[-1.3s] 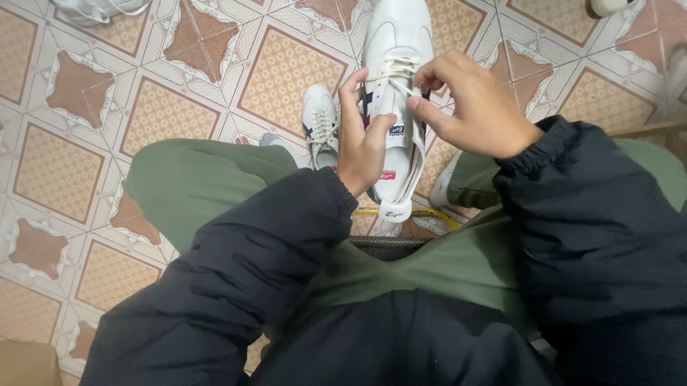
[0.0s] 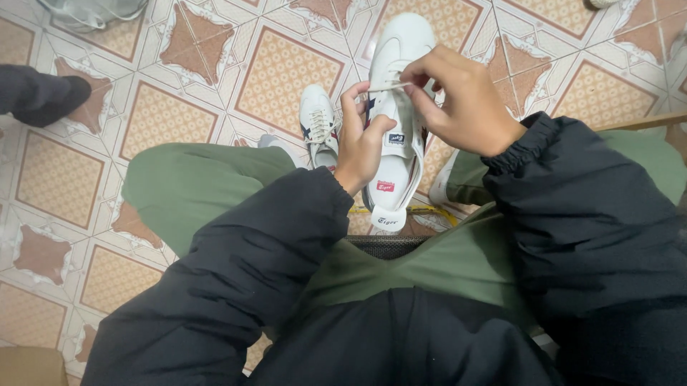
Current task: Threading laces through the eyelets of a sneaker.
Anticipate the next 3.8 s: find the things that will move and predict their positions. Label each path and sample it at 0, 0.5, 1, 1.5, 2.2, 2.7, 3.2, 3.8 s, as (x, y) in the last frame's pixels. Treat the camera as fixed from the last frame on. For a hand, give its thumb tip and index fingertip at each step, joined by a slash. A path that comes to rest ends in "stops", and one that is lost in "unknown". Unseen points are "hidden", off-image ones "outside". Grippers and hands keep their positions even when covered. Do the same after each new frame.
white sneaker with navy stripes: (397, 120) (403, 125) (403, 145) (383, 133) (392, 137) (389, 150) (388, 147) (393, 165)
cream shoelace: (395, 87) (414, 79) (500, 50) (549, 32) (631, 2) outside (509, 29) (497, 38)
left hand: (385, 124)/(370, 84) (396, 128)/(379, 86) (404, 145)/(385, 105) (390, 124)/(367, 94) (403, 127)/(382, 93) (395, 139)/(382, 108) (381, 149)/(365, 129) (413, 147)/(407, 128)
right hand: (415, 91)/(409, 82) (430, 75)/(431, 68) outside unknown

